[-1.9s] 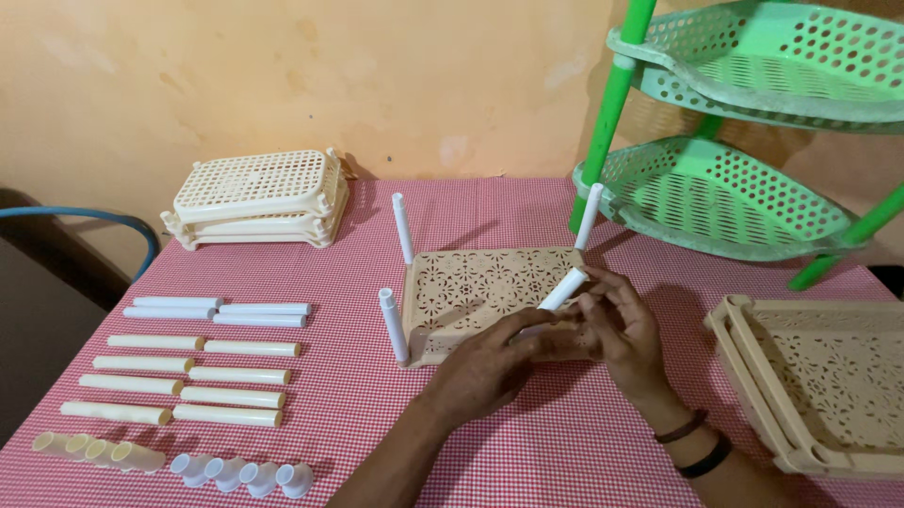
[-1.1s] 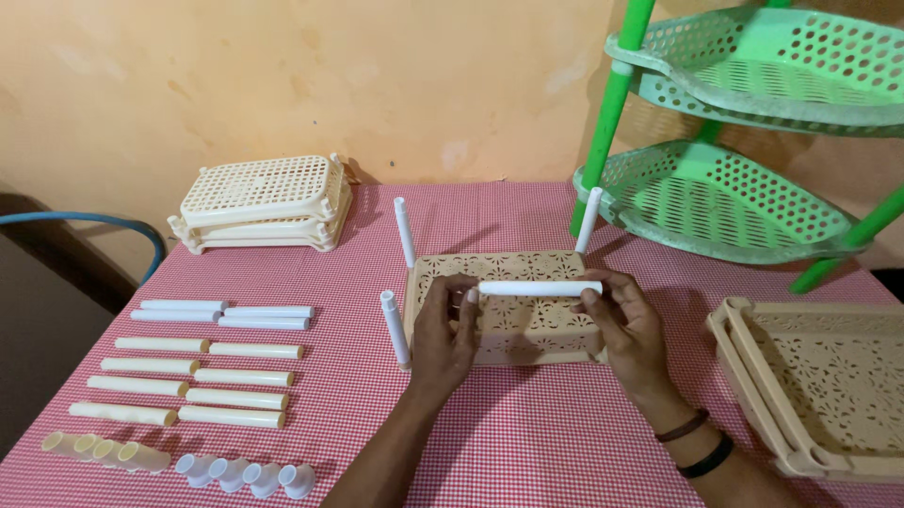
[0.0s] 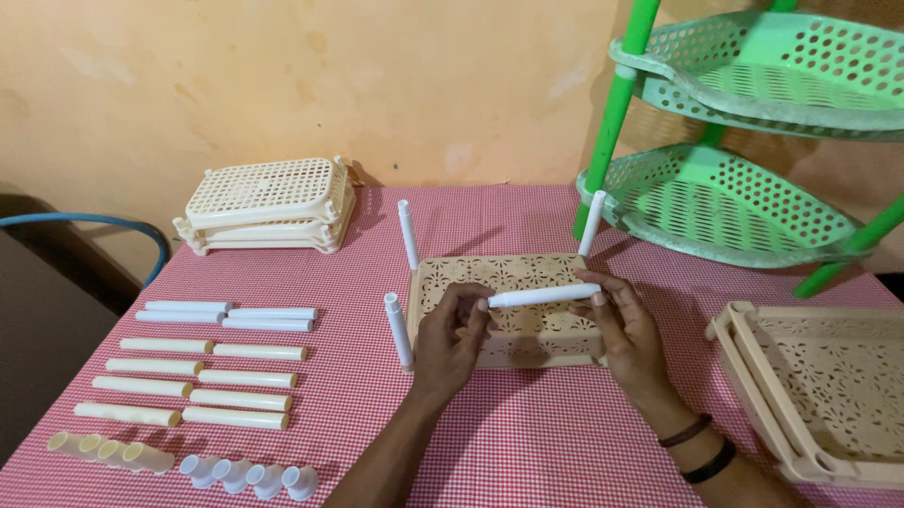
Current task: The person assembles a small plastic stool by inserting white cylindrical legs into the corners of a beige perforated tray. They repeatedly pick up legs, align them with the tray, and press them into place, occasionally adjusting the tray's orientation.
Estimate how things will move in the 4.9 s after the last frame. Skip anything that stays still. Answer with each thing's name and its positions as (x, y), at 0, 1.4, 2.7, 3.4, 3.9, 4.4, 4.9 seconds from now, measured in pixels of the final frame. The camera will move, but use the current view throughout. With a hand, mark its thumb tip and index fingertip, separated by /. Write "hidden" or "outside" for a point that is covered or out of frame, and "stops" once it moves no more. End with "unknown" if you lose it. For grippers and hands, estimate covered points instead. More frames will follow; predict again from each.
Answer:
left hand: (486, 305)/(491, 298) (478, 300)/(485, 287) (483, 295)/(481, 285) (483, 298)/(480, 292) (481, 299)/(477, 289) (476, 291)/(475, 289) (474, 289)/(477, 312)
right hand: (595, 295)/(579, 275) (592, 296)/(581, 278) (592, 301)/(581, 303) (589, 301)/(581, 281) (585, 307)/(578, 285) stops

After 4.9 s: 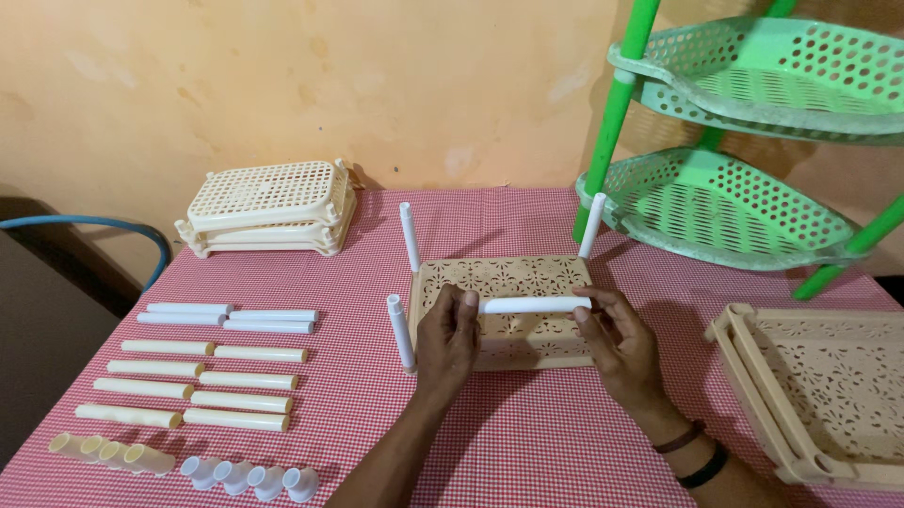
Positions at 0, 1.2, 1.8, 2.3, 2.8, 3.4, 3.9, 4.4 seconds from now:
white cylindrical plastic leg: (534, 305) (532, 308) (524, 305) (532, 302) (543, 307) (334, 339) (180, 276) (179, 272)
left hand: (473, 293)/(476, 316) (476, 293)/(477, 299) (472, 299)/(476, 288) (480, 303)/(483, 281) (481, 314)/(481, 282) (263, 332)/(277, 307) (126, 276)/(139, 264) (139, 272)/(149, 256)
right hand: (582, 315)/(576, 293) (568, 326)/(567, 310) (573, 323)/(568, 308) (591, 318)/(585, 304) (614, 312)/(605, 298) (405, 367)/(402, 346) (236, 286)/(250, 273) (210, 279)/(221, 272)

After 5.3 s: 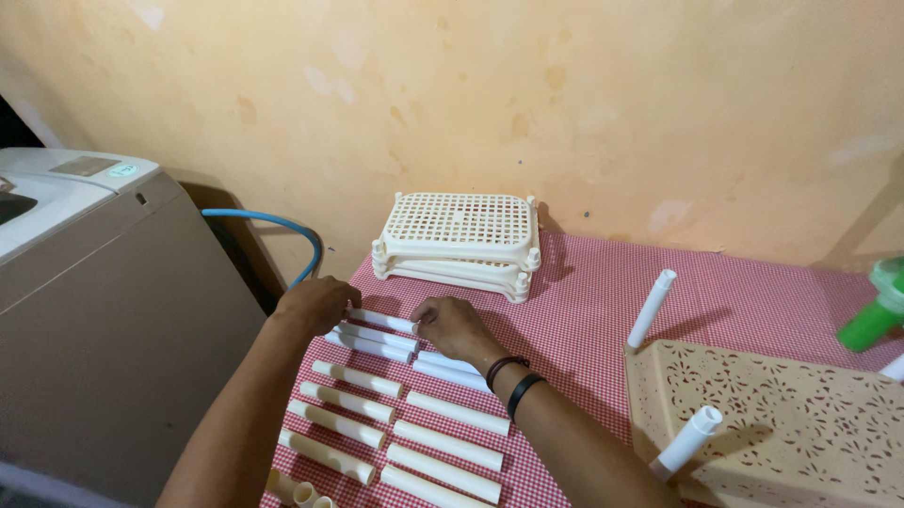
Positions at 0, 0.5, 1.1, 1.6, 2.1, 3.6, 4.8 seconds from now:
white cylindrical plastic leg: (686, 443) (686, 443) (678, 445) (671, 446) (639, 418) (753, 457) (869, 473)
left hand: (337, 310)/(355, 310) (332, 306)/(356, 292) (539, 382)/(529, 347) (693, 495)/(658, 441) (654, 472)/(629, 453) (707, 490)/(698, 450) (797, 482)/(791, 452)
right hand: (416, 330)/(415, 320) (410, 319)/(417, 305) (554, 378)/(554, 345) (690, 463)/(687, 400) (653, 448)/(656, 429) (772, 485)/(766, 445) outside

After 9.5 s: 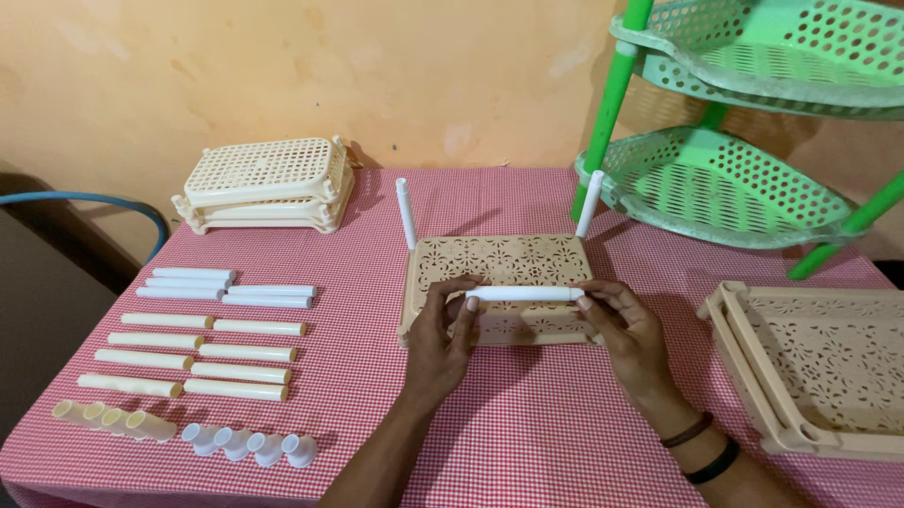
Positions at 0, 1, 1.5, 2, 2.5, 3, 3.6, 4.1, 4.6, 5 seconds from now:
white cylindrical plastic leg: (524, 294) (512, 303) (541, 314) (530, 296) (527, 294) stops
left hand: (472, 303)/(473, 289) (513, 325)/(515, 304) (516, 336)/(526, 311) (463, 293)/(478, 285) (463, 292)/(475, 282) (463, 289)/(471, 278) (464, 292)/(469, 286) (466, 292)/(470, 277) (470, 294)/(472, 279) (472, 296)/(472, 285)
right hand: (583, 304)/(577, 288) (540, 355)/(539, 335) (575, 324)/(570, 301) (583, 316)/(580, 292) (590, 304)/(580, 292) (585, 307)/(580, 292) (585, 306)/(579, 288) (585, 304)/(580, 287) (581, 310)/(579, 295) (588, 303)/(583, 284)

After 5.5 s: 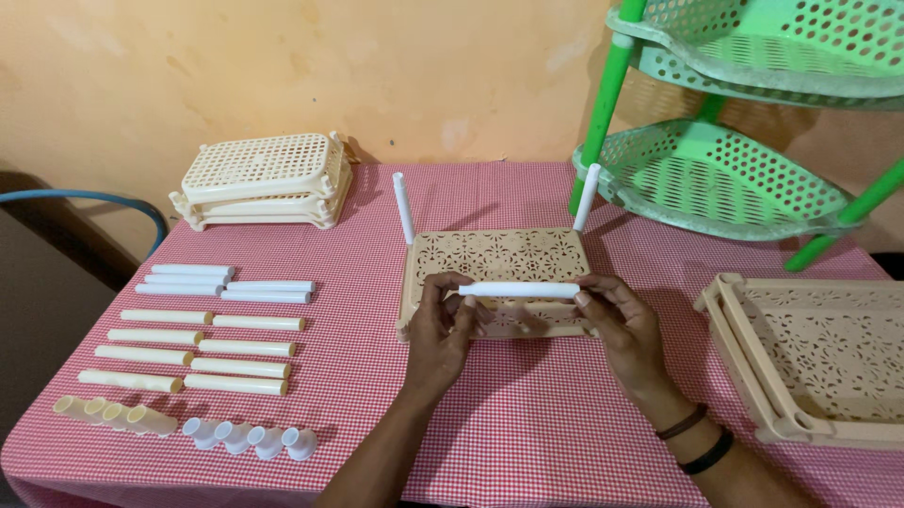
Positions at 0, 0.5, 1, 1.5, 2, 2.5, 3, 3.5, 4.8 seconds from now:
white cylindrical plastic leg: (518, 289) (512, 291) (505, 301) (508, 288) (536, 307) (539, 306) (535, 293) (533, 293) (566, 294)
left hand: (471, 296)/(470, 285) (467, 290)/(455, 271) (474, 295)/(459, 280) (515, 322)/(498, 299) (519, 335)/(513, 317) (512, 326)/(506, 304) (474, 296)/(478, 288) (475, 296)/(475, 288) (524, 344)/(520, 326)
right hand: (583, 301)/(577, 285) (573, 314)/(570, 299) (550, 340)/(551, 330) (543, 343)/(539, 329) (573, 314)/(582, 277) (591, 304)/(585, 289) (587, 304)/(583, 286) (585, 304)/(580, 286) (590, 294)/(610, 252)

